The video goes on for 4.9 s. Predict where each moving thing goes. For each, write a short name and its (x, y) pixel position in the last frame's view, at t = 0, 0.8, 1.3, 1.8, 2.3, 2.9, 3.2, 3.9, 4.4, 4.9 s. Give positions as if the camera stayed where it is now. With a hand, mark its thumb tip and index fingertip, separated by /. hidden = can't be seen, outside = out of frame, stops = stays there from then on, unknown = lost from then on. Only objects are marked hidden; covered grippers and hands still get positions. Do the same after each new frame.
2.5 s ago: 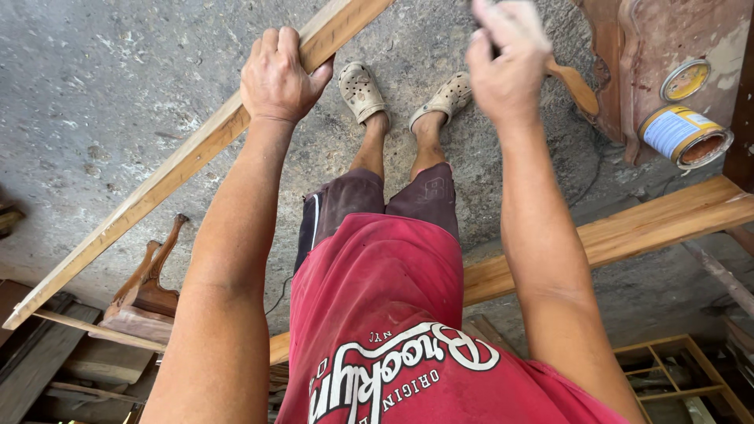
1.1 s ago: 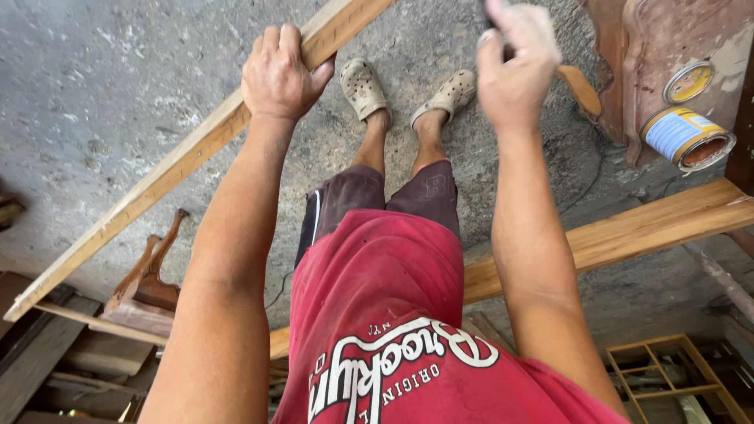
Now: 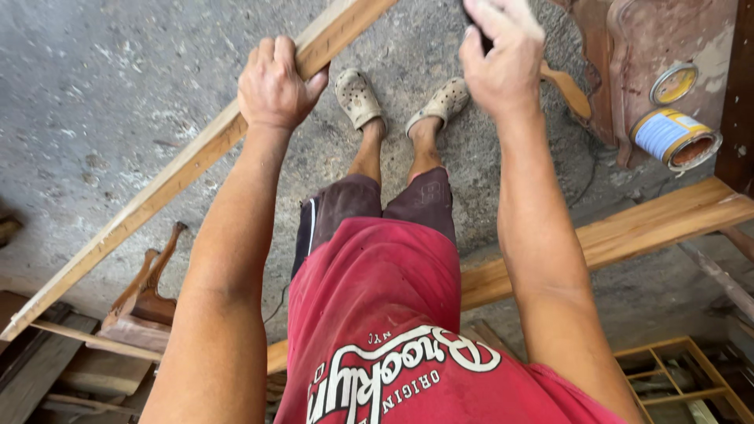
dark flat metal hand file: (476, 24) (521, 11) (518, 12) (501, 17) (519, 17) (536, 15) (532, 18) (519, 23) (535, 14) (440, 26)
right hand: (490, 25)/(486, 0) (503, 16)/outside (508, 13)/outside (505, 9)/outside (507, 7)/(506, 2) (516, 5)/(521, 20) (525, 5)/(524, 14) (510, 4)/(512, 16) (504, 2)/(508, 22) (472, 45)/(472, 18)

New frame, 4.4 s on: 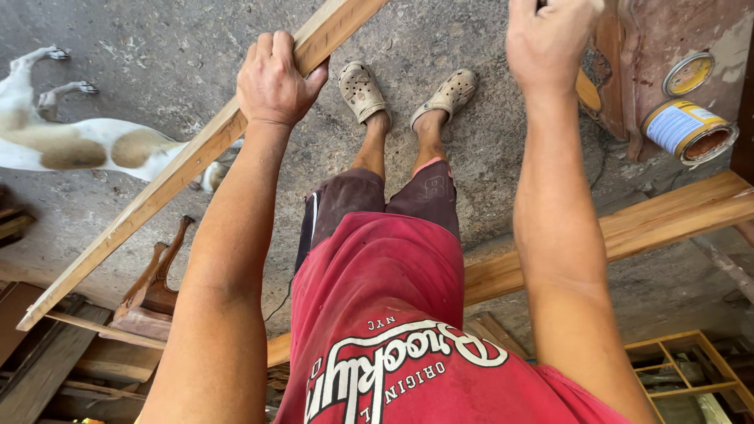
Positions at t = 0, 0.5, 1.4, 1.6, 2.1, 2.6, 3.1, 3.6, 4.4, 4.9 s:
dark flat metal hand file: (541, 5) (442, 19) (480, 25) (461, 27) (488, 26) (436, 13) (452, 17) (461, 17) (476, 17) hidden
right hand: outside/(513, 13) (475, 39)/(475, 10) (476, 46)/(476, 14) (476, 46)/(477, 13) (482, 39)/(489, 2) (443, 54)/(446, 13) (454, 38)/(453, 8) (463, 30)/(459, 3) (484, 28)/outside (467, 38)/outside

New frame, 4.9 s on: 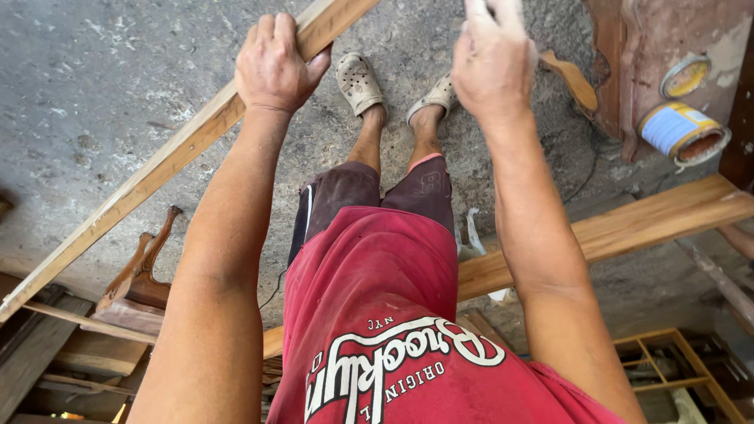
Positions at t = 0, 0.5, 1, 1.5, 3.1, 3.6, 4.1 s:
dark flat metal hand file: hidden hidden hidden (479, 7) outside outside hidden
right hand: (473, 29)/outside (477, 26)/(476, 10) (502, 16)/outside (489, 23)/outside (505, 13)/outside (514, 4)/outside (477, 27)/outside

